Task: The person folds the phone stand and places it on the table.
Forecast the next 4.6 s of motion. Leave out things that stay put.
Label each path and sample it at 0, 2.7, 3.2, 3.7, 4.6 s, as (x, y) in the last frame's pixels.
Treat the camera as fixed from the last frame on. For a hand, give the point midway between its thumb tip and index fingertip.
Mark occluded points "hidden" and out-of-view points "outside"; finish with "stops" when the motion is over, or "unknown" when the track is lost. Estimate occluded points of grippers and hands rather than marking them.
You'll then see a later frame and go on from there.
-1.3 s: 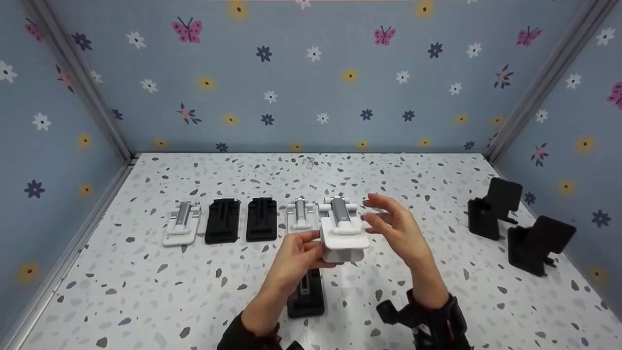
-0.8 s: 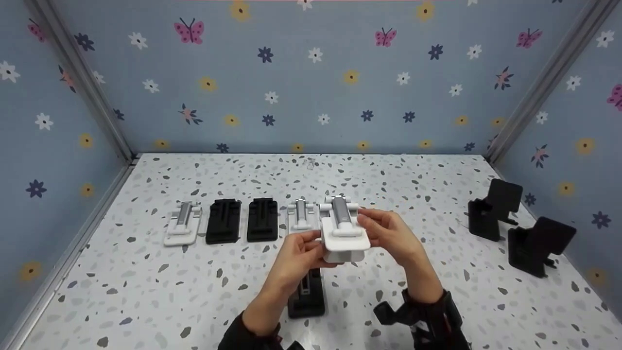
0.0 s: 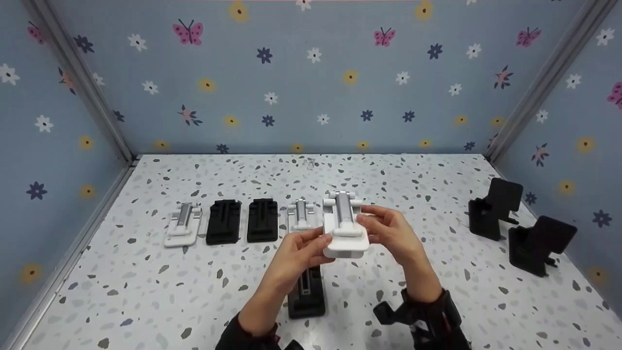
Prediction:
white folding phone stand: (345, 227) (261, 288) stops
black folding phone stand: (538, 246) hidden (542, 248) (533, 238) (425, 220)
left hand: (324, 229) (239, 290) (237, 295) (233, 287) (308, 244)

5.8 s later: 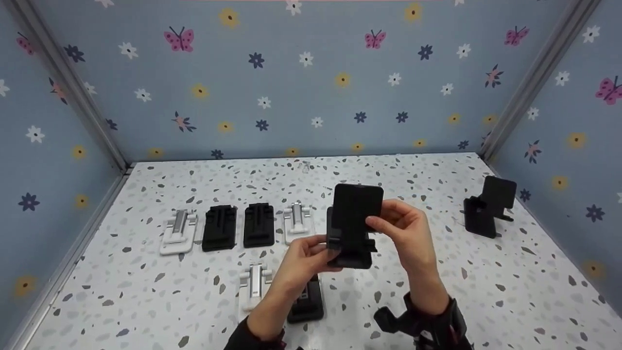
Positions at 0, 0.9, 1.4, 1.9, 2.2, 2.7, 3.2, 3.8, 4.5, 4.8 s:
black folding phone stand: (353, 227) (347, 225) (344, 226) (343, 227) (344, 228) (347, 232) (349, 233) (349, 234) (343, 237) (339, 236)
right hand: (361, 210) (352, 214) (349, 213) (347, 208) (349, 208) (354, 205) (358, 202) (363, 199) (359, 215) (354, 227)

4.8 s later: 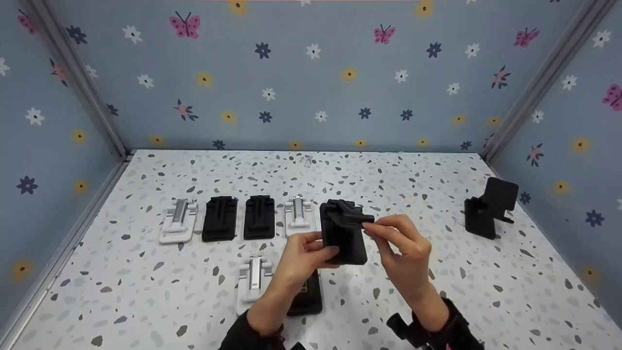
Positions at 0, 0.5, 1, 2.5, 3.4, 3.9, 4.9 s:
black folding phone stand: (343, 231) (341, 228) (343, 226) (348, 225) (348, 226) (306, 224) (212, 266)
left hand: (331, 237) (328, 232) (329, 231) (325, 225) (323, 229) (280, 229) (184, 272)
right hand: (360, 222) (350, 241) (351, 241) (353, 214) (351, 216) (395, 198) (518, 186)

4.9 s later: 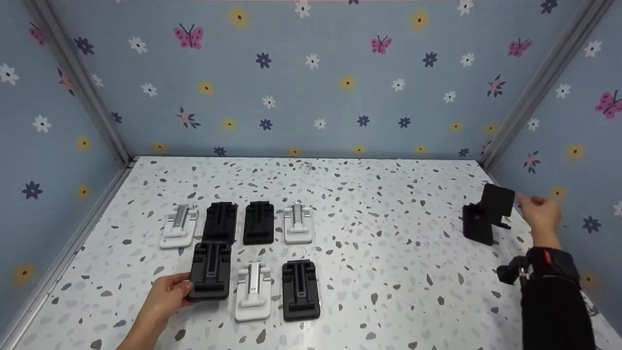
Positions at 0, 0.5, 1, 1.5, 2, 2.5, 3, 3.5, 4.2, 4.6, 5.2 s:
black folding phone stand: (211, 270) (210, 284) stops
black folding phone stand: (487, 213) (487, 213) (489, 217) (475, 212) (429, 215) (380, 217) (352, 220) (347, 223) (341, 226) (340, 228) (343, 233)
left hand: (183, 276) (184, 288) (184, 292) (183, 289) (196, 264) (256, 240) (309, 236) (319, 241) (317, 241) (318, 241) (321, 246)
right hand: (514, 192) (501, 202) (498, 206) (479, 197) (439, 201) (390, 207) (364, 212) (356, 216) (347, 219) (346, 217) (351, 211)

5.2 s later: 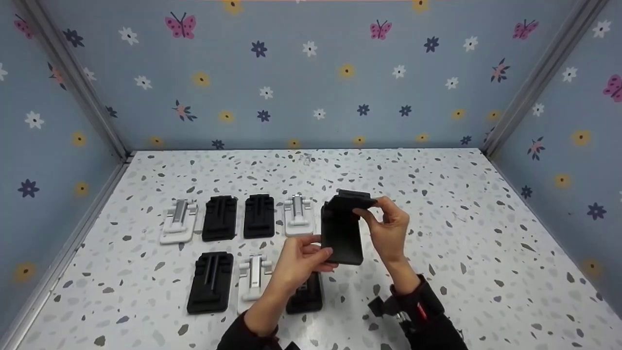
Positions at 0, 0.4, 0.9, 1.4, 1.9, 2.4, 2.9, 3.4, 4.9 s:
black folding phone stand: (343, 227) (342, 226) (339, 224) (332, 227) (329, 223) (332, 222) (335, 222) (338, 225) hidden
left hand: (322, 239) (320, 236) (317, 235) (314, 233) (311, 230) (313, 229) stops
right hand: (352, 203) (355, 197) (358, 191) (346, 210) (339, 230) (356, 213) (345, 212) (346, 214) unknown

